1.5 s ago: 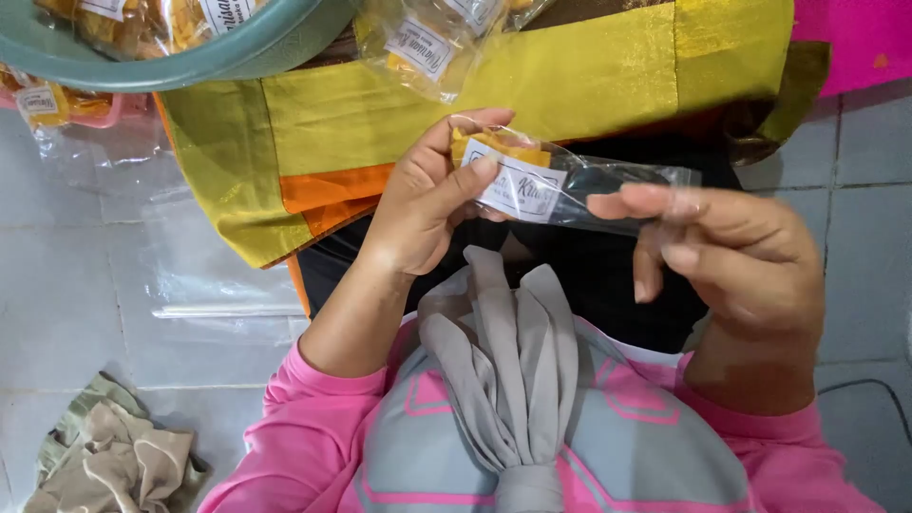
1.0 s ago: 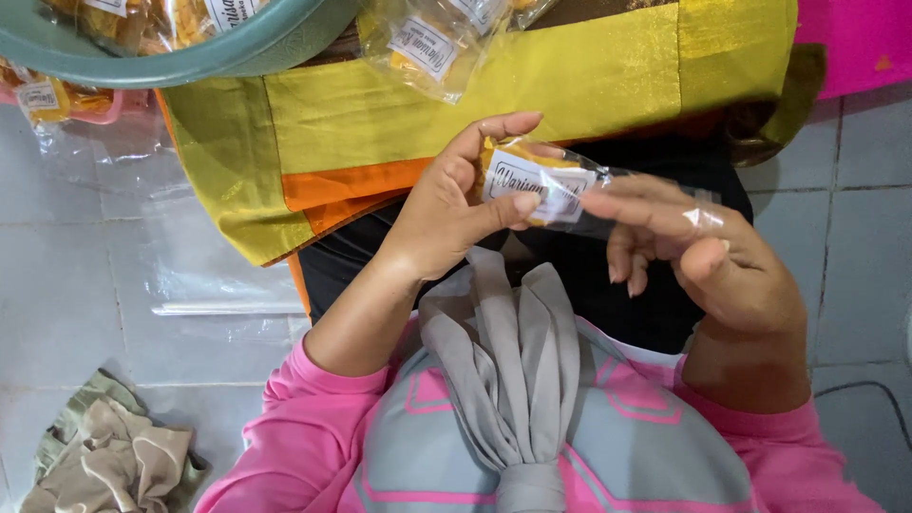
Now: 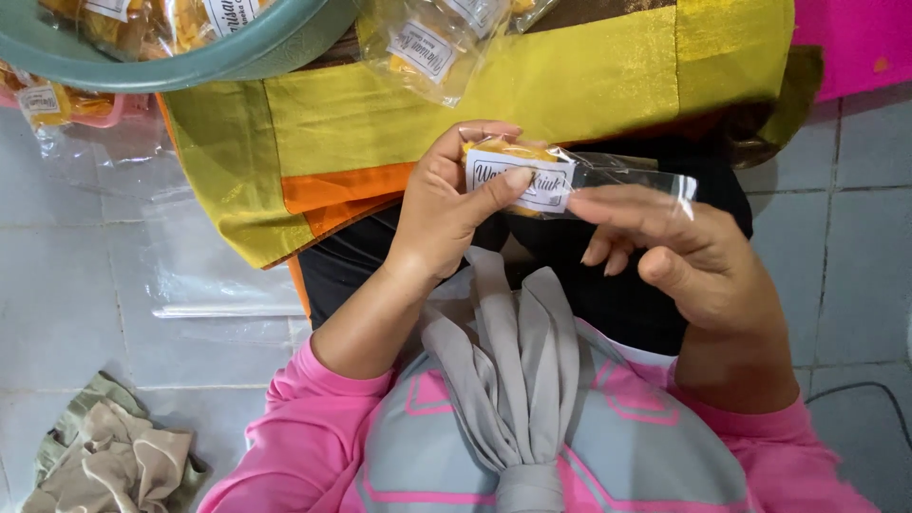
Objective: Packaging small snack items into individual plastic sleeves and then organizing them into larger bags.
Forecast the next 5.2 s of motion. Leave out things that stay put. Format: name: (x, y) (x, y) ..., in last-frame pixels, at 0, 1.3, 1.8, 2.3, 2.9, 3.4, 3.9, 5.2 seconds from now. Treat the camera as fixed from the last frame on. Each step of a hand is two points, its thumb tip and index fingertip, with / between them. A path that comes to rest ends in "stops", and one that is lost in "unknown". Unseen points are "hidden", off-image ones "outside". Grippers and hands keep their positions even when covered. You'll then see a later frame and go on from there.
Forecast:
small labeled snack packet: (519, 178) (555, 201) (553, 202) (557, 201) (553, 200) (562, 166) (542, 113) (536, 174)
left hand: (522, 182)/(514, 134) (545, 192)/(545, 176) (528, 180)/(521, 168) (530, 172)/(523, 159) (531, 187)/(521, 181) (552, 159)/(547, 143) (528, 148)/(543, 141) (511, 163)/(506, 171)
right hand: (642, 260)/(585, 211) (608, 186)/(606, 178) (628, 174)/(626, 176) (612, 196)/(614, 194) (595, 203)/(595, 188) (594, 167)/(594, 159) (570, 137)/(579, 147) (544, 168)/(553, 155)

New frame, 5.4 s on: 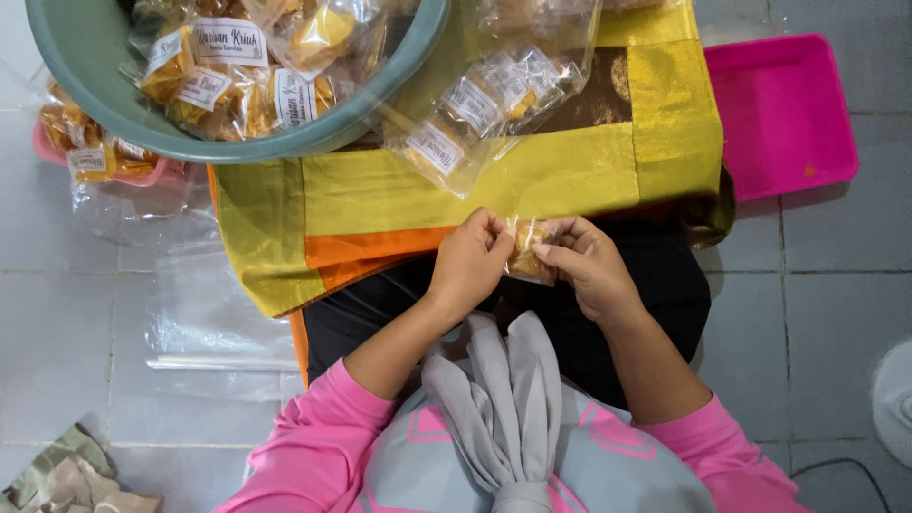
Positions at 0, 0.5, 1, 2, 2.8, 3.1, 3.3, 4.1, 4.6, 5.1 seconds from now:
small labeled snack packet: (530, 249) (541, 245) (548, 243) (632, 238) (884, 219) (813, 272) (772, 286) (690, 293) (599, 220) (575, 128)
large clear plastic bag with snack packets: (487, 83) (487, 83) (487, 83) (481, 56) (588, 153) (571, 181) (585, 188) (590, 197) (582, 186) (572, 193)
left hand: (508, 241)/(503, 245) (514, 226)/(507, 231) (536, 245)/(530, 224) outside (583, 273)/(587, 257) (614, 286)/(605, 290) (619, 281)/(608, 288) (625, 322)/(601, 312) (642, 333)/(623, 317) (620, 280)/(616, 252)
right hand: (537, 247)/(543, 234) (546, 251)/(553, 213) (557, 252)/(556, 271) (637, 226)/(624, 206) (803, 252)/(833, 188) (737, 276)/(766, 225) (717, 276)/(754, 250) (637, 279)/(668, 253) (604, 232)/(618, 183) (581, 160)/(592, 126)

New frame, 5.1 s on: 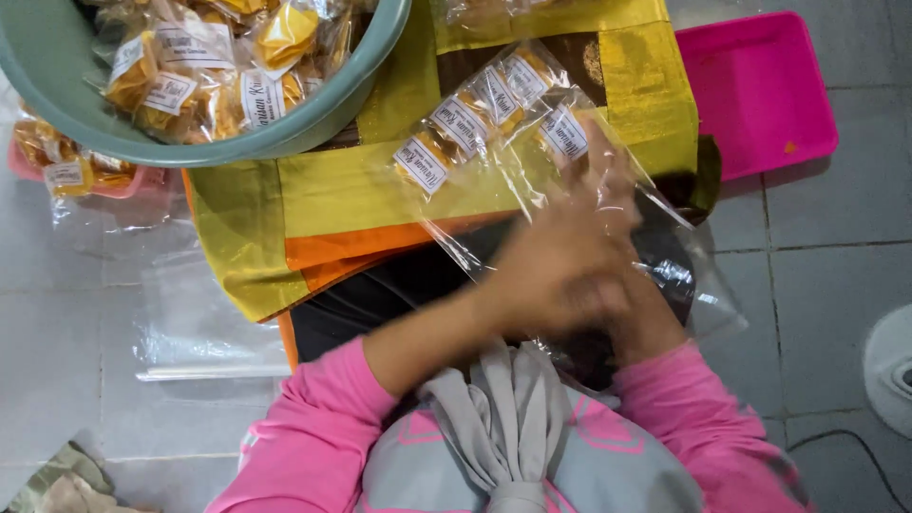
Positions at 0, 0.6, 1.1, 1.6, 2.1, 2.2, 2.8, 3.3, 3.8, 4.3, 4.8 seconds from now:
small labeled snack packet: (563, 137) (558, 110) (561, 101) stops
small labeled snack packet: (288, 36) (288, 36) (288, 36) (288, 36) (273, 75) (260, 67) (523, 334) (548, 412) (564, 438) (573, 434) (559, 493)
large clear plastic bag with snack packets: (563, 200) (549, 179) (571, 165) (608, 180) (634, 301) stops
left hand: (615, 284)/(610, 256) (510, 181)/(484, 131) (561, 183)/(538, 117) (514, 175)/(489, 98) (273, 90)/(270, 99) (219, 65)/(226, 94) (450, 245)/(415, 182) (527, 313)/(505, 251) (603, 376)/(576, 368) (575, 356)/(566, 345) (555, 352)/(552, 361)
right hand: (572, 164)/(580, 130) (541, 198)/(554, 147) (568, 192)/(561, 141) (759, 244)/(767, 225) (883, 278)/(898, 265) (904, 287)/outside (729, 341)/(748, 272) (558, 341)/(560, 334) (579, 345)/(574, 330) (585, 358)/(573, 366) (564, 359)/(566, 368)

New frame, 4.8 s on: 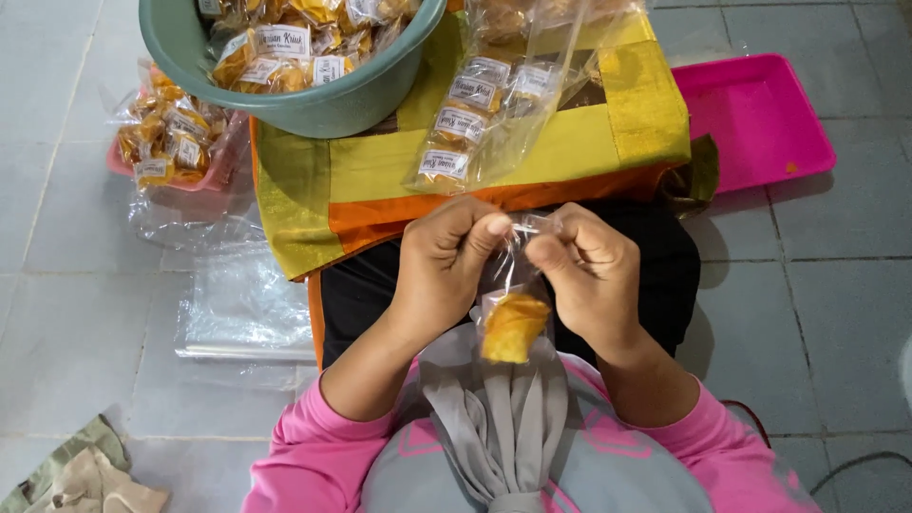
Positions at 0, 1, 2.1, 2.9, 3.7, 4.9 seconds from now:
small labeled snack packet: (513, 316) (495, 241) (483, 227) (501, 226) (544, 223) (538, 202)
left hand: (509, 216)/(512, 236) (526, 220)/(525, 219) (494, 245)/(463, 136) (471, 198)/(479, 179) (503, 212)/(509, 196) (519, 216)/(525, 216)
right hand: (523, 239)/(529, 260) (511, 237)/(530, 273) (563, 295)/(538, 255) (582, 266)/(563, 247) (608, 194)/(621, 183) (568, 205)/(566, 212)

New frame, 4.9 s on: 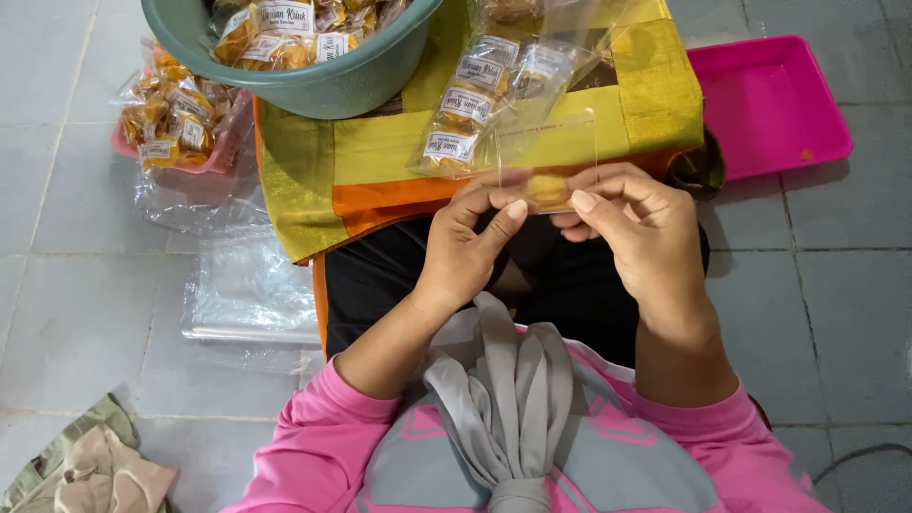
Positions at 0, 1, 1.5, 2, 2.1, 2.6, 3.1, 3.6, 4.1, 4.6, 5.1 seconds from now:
small labeled snack packet: (543, 64) (543, 64) (543, 64) (543, 64) (543, 64) (546, 84) (542, 77) (534, 72) stops
small labeled snack packet: (547, 191) (536, 217) (591, 217) (695, 138) (710, 132) (787, 116) (647, 163) (517, 122) (490, 112) (501, 109) (503, 102)
large clear plastic bag with snack packets: (513, 74) (513, 74) (513, 74) (532, 60) (535, 58) (581, 127) (551, 129) (538, 143) (527, 142) (530, 136) (531, 132)
left hand: (528, 204)/(533, 205) (513, 203)/(491, 161) (556, 176)/(541, 137) unknown
right hand: (579, 194)/(577, 201) (526, 253)/(522, 232) (594, 228)/(601, 204) (689, 173)/(702, 143) (700, 167)/(714, 139) (747, 166)/(751, 156) (662, 183)/(673, 180) (533, 139)/(546, 130) (517, 171)/(519, 148) (496, 172)/(499, 123) (516, 165)/(519, 111)

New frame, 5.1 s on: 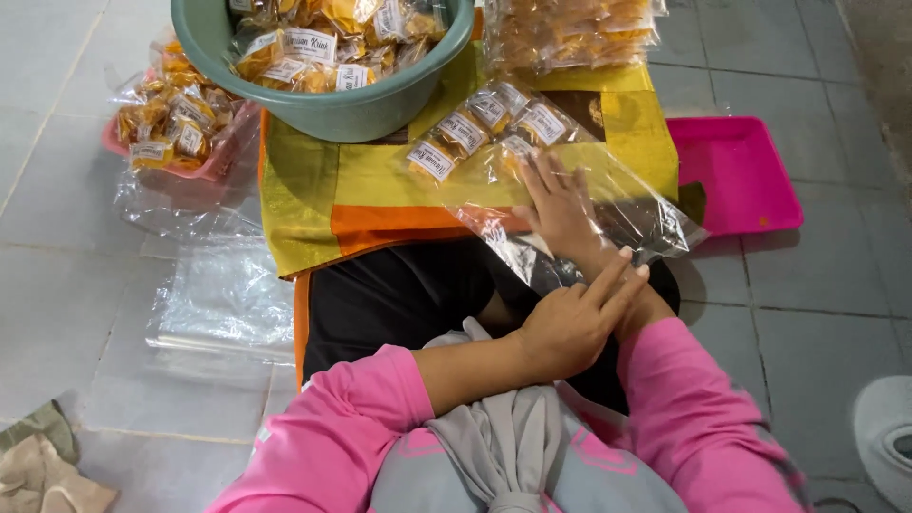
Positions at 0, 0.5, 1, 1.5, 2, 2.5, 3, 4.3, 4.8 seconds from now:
small labeled snack packet: (410, 24) (410, 24) (412, 28) outside (549, 230) (542, 257) (535, 272) (764, 301) (646, 243)
large clear plastic bag with snack packets: (553, 188) (566, 197) (615, 198) stops
left hand: (604, 312)/(646, 267) (468, 89)/(464, 29) (385, 51)/(396, 27) outside (547, 180)/(514, 92) (539, 237)/(542, 230) (529, 224)/(544, 227) (613, 334)/(631, 255) (616, 345)/(637, 288)
right hand: (513, 209)/(520, 160) (618, 287)/(622, 255) (674, 311)/(680, 280) (732, 297)/(737, 264) (578, 231)/(573, 217) (571, 227)/(572, 228) (569, 241)/(566, 227) (786, 315)/(805, 305) (676, 269)/(670, 244)

